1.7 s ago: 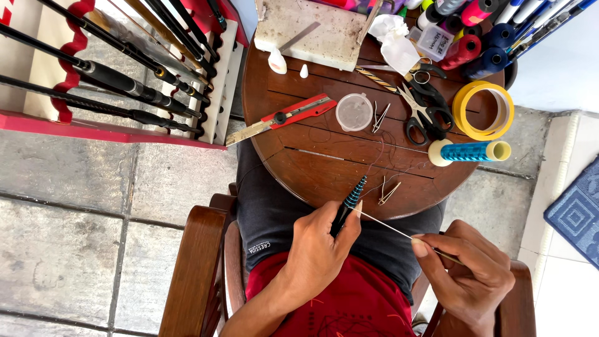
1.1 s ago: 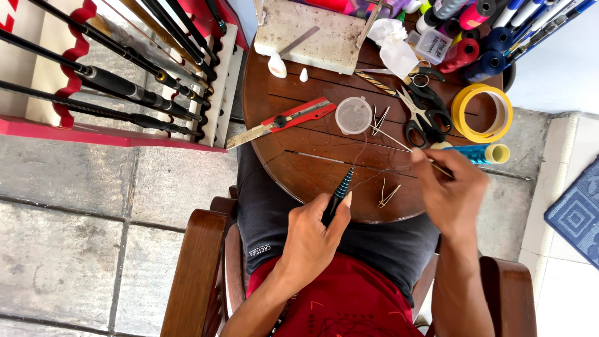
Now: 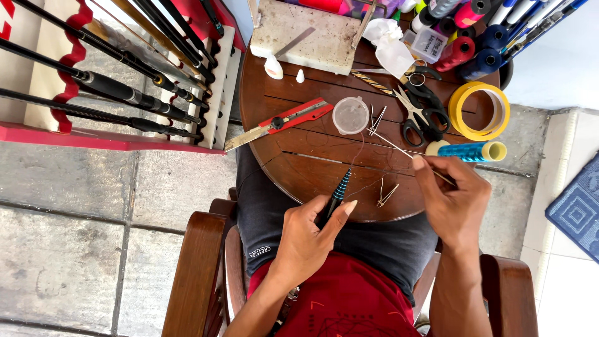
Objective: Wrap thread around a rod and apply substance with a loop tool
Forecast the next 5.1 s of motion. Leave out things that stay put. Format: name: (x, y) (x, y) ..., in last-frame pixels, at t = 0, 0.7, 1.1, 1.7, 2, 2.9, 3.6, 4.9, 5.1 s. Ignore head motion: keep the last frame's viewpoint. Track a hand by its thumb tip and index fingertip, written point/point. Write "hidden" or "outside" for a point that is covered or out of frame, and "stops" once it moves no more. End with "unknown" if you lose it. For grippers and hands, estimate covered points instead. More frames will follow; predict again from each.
black and blue telescopic fishing rod: (325, 216) (336, 245) (338, 246) (337, 244) (337, 244) (328, 250) (330, 248) (359, 258) (359, 257)
thin metal needle tool: (410, 155) (442, 241) (426, 249) (420, 245) (420, 243) (313, 140) (306, 130) stops
gold nail clipper: (385, 195) (385, 195) (385, 195) (385, 195) (385, 195) (385, 195) (385, 195) (446, 245) (467, 255)
left hand: (350, 206)/(330, 226) (371, 226)/(360, 221) (372, 230)/(358, 226) (372, 231)/(355, 221) (372, 230)/(354, 220) (362, 202)/(360, 208) (364, 199)/(367, 198) (405, 223)/(409, 219) (405, 225)/(404, 224)
right hand: (416, 160)/(417, 162) (453, 245)/(456, 245) (432, 254)/(440, 252) (425, 250)/(433, 248) (425, 247)/(433, 247) (315, 157)/(323, 156) (334, 185)/(344, 183) (452, 248)/(444, 255) (472, 270)/(489, 243)

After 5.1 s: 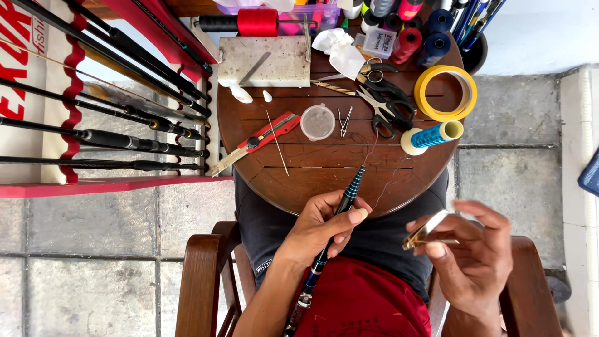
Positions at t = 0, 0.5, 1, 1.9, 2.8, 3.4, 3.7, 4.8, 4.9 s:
black and blue telescopic fishing rod: (325, 252) (325, 253) (327, 251) (328, 251) (306, 242) (305, 243) (299, 241) (305, 241) (308, 240)
gold nail clipper: (424, 233) (407, 218) (388, 209) (389, 209) (367, 186) (361, 187) stops
left hand: (363, 214)/(366, 214) (365, 216)/(363, 219) (368, 218)/(365, 221) (370, 219)/(370, 220) (334, 201)/(338, 194) (333, 203)/(337, 197) (325, 200)/(329, 193) (324, 189)/(333, 188) (326, 188)/(337, 187)
right hand: (429, 247)/(445, 219) (405, 243)/(434, 221) (384, 229)/(410, 210) (386, 230)/(410, 213) (360, 184)/(372, 186) (344, 204)/(342, 187) (345, 198)/(343, 199) (291, 290)/(287, 268) (287, 290)/(283, 275)

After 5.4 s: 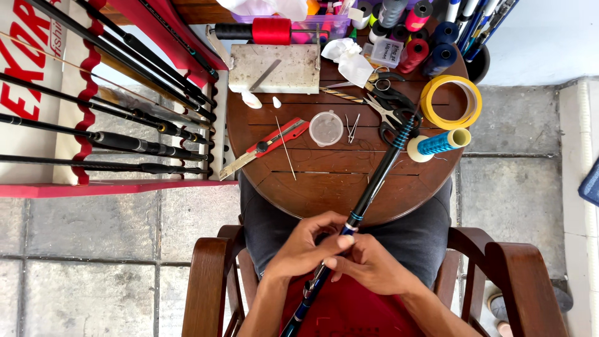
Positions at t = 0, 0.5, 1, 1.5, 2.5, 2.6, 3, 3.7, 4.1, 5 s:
black and blue telescopic fishing rod: (351, 225) (342, 219) (358, 228) (345, 237) (339, 243) (339, 244) (340, 247) (341, 248) (344, 250) (347, 259)
left hand: (345, 234)/(354, 223) (349, 230)/(353, 233) (367, 236)/(365, 244) (363, 234)/(362, 228) (362, 236)/(353, 200) (362, 238)/(358, 205) (364, 240)/(361, 207) (366, 239)/(364, 207) (366, 240)/(368, 203) (374, 250)/(380, 214)
right hand: (325, 261)/(321, 260) (364, 241)/(358, 241) (390, 175)/(382, 166) (361, 208)/(364, 197) (372, 209)/(357, 203) (372, 209)/(358, 204) (373, 209)/(368, 207) (379, 205)/(368, 201) (383, 205)/(375, 197) (391, 211)/(388, 209)

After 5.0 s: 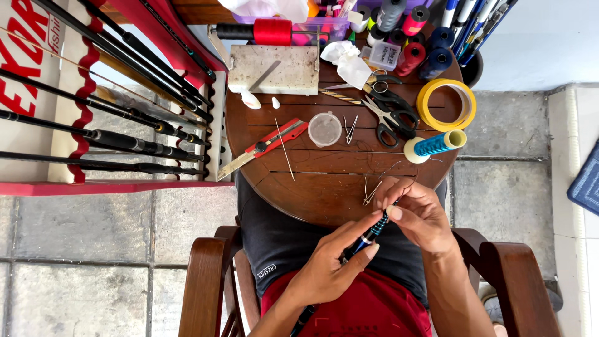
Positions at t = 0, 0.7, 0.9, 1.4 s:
left hand: (374, 246)/(380, 211) (374, 248)/(379, 210) (372, 249)/(371, 203) (365, 244)/(353, 193)
right hand: (390, 208)/(388, 205) (395, 208)/(388, 204) (393, 211)/(384, 205) (400, 216)/(375, 206)

